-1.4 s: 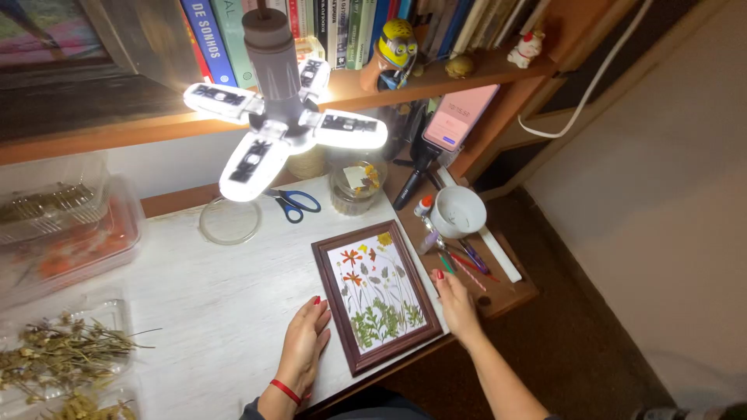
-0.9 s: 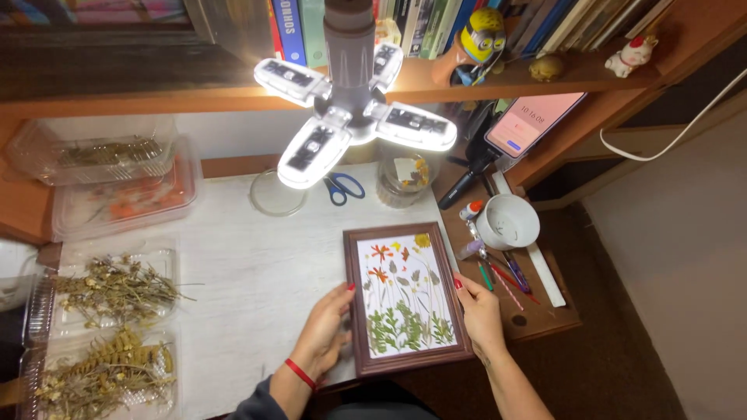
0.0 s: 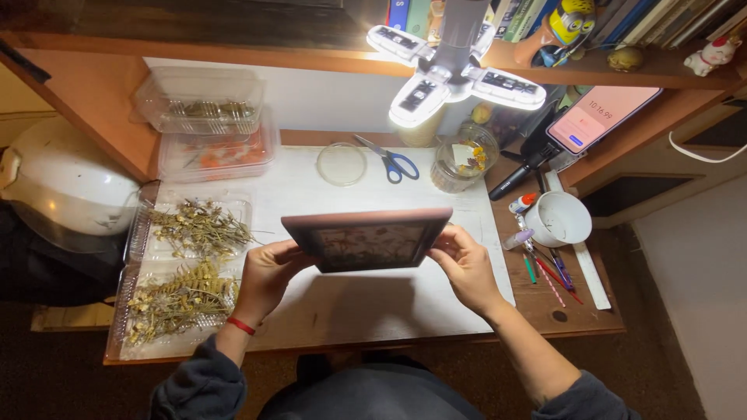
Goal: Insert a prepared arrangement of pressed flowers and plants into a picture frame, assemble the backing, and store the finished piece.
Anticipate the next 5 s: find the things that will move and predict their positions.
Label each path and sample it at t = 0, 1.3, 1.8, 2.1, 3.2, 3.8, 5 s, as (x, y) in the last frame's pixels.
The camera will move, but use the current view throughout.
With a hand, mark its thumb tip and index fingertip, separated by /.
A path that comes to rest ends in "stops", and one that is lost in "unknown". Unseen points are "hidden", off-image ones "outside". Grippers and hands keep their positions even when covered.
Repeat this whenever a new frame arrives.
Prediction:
dark wooden picture frame: (368, 240) (367, 259) (364, 247) (368, 257) (365, 267) stops
left hand: (310, 257)/(314, 241) (300, 264)/(313, 253) (298, 257)/(315, 246) (304, 280)/(326, 267) (323, 293)/(334, 281) (327, 301)/(345, 285) (326, 304)/(348, 286)
right hand: (430, 252)/(429, 237) (412, 262)/(414, 249) (417, 251)/(410, 231) (424, 258)/(421, 239) (419, 270)/(423, 265) (423, 269)/(428, 263) (417, 272)/(423, 264)

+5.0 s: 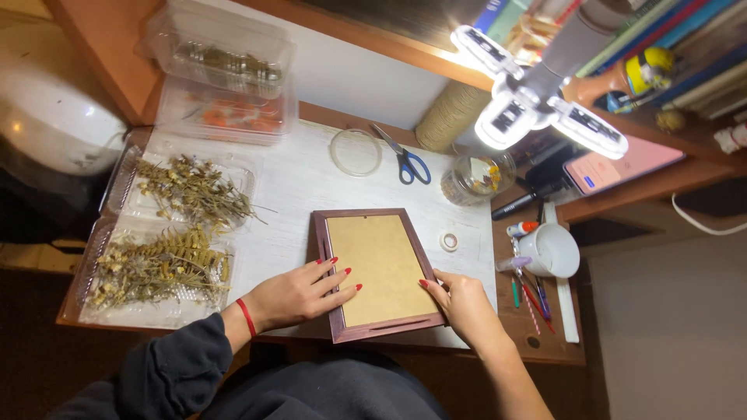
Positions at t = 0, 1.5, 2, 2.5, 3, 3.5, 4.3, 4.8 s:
dark wooden picture frame: (377, 272) (384, 266) (396, 232) (384, 235) (380, 263) (378, 264) (382, 262) (209, 264)
white sheet with pressed flowers: hidden hidden hidden (398, 246) (396, 264) (393, 262) (382, 251) (382, 251)
tan backing board: (378, 268) (382, 264) (393, 229) hidden hidden hidden hidden hidden
left hand: (327, 299)/(354, 285) (330, 294)/(346, 273) (321, 241)/(350, 230) (338, 209)/(343, 210) (339, 227)/(343, 233) (339, 228)/(340, 232) (340, 228)/(334, 229) (171, 324)/(128, 278)
right hand: (424, 282)/(429, 273) (365, 210)/(367, 207) (430, 236)/(416, 215) (433, 247)/(417, 238) (420, 260)/(413, 267) (419, 261)/(418, 270) (431, 259)/(428, 260) (301, 299)/(288, 269)

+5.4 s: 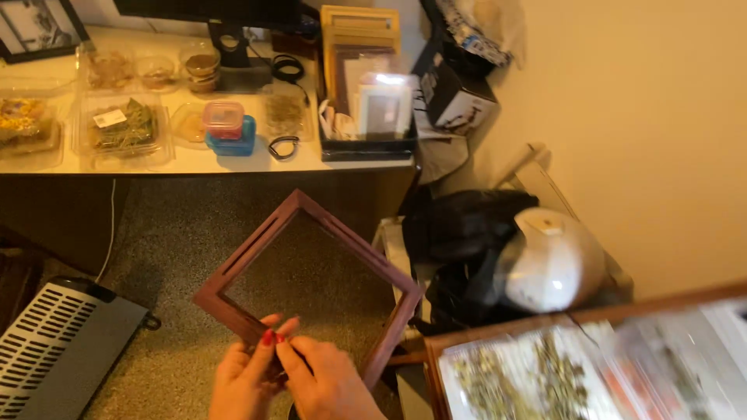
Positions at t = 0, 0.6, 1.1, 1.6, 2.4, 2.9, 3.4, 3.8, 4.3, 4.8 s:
dark wooden picture frame: (309, 292) (257, 253) (305, 185) (324, 138) (329, 118) (330, 112) (328, 112) (325, 115) (325, 99) (330, 105)
clear glass pane: (385, 110) (385, 110) (380, 107) (411, 87) (327, 106) (325, 100) (324, 99) (323, 101) (330, 112) (335, 118)
left hand: (265, 338)/(273, 321) (212, 269)/(223, 256) (258, 175)/(268, 175) (277, 122)/(292, 128) (281, 104)/(297, 107) (280, 98)/(298, 105) (281, 98)/(298, 103) (280, 99)/(296, 103) (283, 94)/(303, 100) (289, 98)/(308, 104)
right hand: (293, 379)/(283, 346) (404, 94)/(405, 84) (397, 87)/(398, 86) (451, 63)/(448, 63) (339, 122)/(334, 115) (337, 116)/(334, 108) (333, 113)/(331, 106) (332, 115)/(330, 106) (328, 135)/(326, 114) (336, 151)/(343, 97)

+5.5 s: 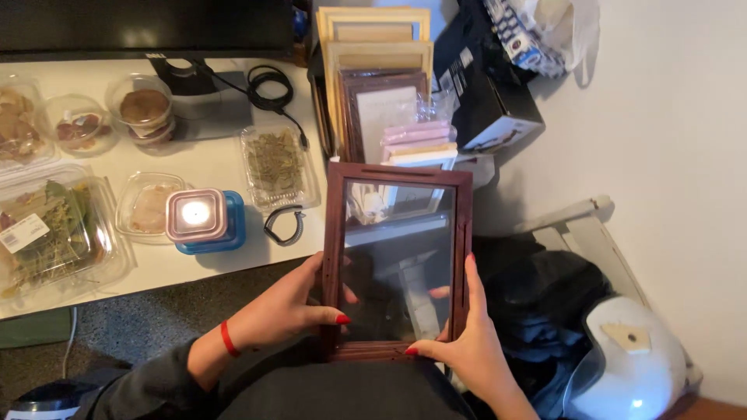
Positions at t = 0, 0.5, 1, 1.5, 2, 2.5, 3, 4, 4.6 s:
dark wooden picture frame: (396, 262) (390, 280) (443, 372) outside outside outside outside outside outside
clear glass pane: (396, 262) (390, 280) (443, 372) outside outside outside outside outside outside
left hand: (342, 318)/(350, 261) (330, 328)/(340, 278) (386, 363)/(388, 327) outside outside outside outside outside outside
right hand: (409, 346)/(472, 253) (425, 351)/(460, 277) outside outside outside outside outside outside outside

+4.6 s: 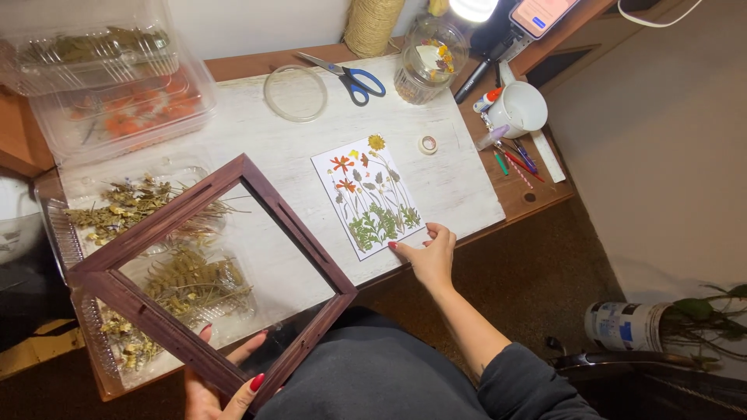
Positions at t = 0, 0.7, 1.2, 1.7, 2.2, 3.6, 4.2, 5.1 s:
dark wooden picture frame: (216, 280) (215, 276) (217, 277) (215, 280) (218, 279) (319, 232) (329, 216) (344, 242)
white sheet with pressed flowers: (368, 197) (368, 197) (368, 197) (368, 197) (370, 199) (461, 149) (410, 156) (532, 171)
clear glass pane: (222, 280) (221, 276) (221, 277) (219, 280) (224, 278) (320, 230) (330, 216) (347, 244)
left hand: (257, 375)/(207, 331) (253, 370)/(205, 326) (254, 370)/(208, 326) (255, 372)/(208, 327) (253, 372)/(208, 325) (324, 307)/(293, 252) (337, 292)/(302, 237) (315, 330)/(297, 287)
right hand: (392, 244)/(432, 227) (397, 243)/(432, 226) (396, 243)/(431, 226) (396, 243)/(430, 228) (419, 231)/(436, 224) (544, 199)/(537, 191) (506, 205)/(501, 196) (592, 238)/(585, 235)

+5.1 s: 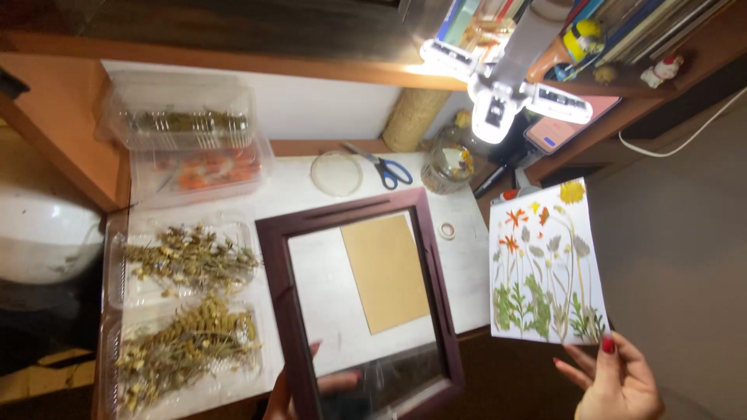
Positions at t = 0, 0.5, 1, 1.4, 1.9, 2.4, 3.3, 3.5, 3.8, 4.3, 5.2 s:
dark wooden picture frame: (362, 309) (359, 313) (370, 292) (381, 284) (379, 284) (376, 284) (375, 291) stops
white sheet with pressed flowers: (545, 264) (551, 267) (487, 251) (463, 245) (452, 246) (442, 255) (376, 289) (374, 293) (380, 292) (380, 292) (436, 266)
clear glass pane: (364, 312) (361, 315) (371, 290) (382, 282) (380, 282) (377, 283) hidden hidden hidden hidden (379, 291)
left hand: (320, 397)/(309, 349) (336, 410)/(312, 342) (359, 366)/(339, 298) (374, 358)/(351, 295) (371, 357)/(347, 292) (372, 357)/(346, 291) (356, 379)/(338, 310) (354, 382)/(336, 312) (354, 384)/(339, 314) (361, 381)/(342, 311) (368, 376)/(342, 303)
right hand: (609, 340)/(602, 337) (614, 345)/(610, 339) (559, 326)/(550, 315) (530, 317)/(521, 306) (520, 317)/(514, 305) (510, 323)/(506, 310) (379, 394)/(373, 378) (372, 398)/(366, 381) (376, 405)/(372, 384) (392, 383)/(392, 368) (492, 345)/(499, 338)

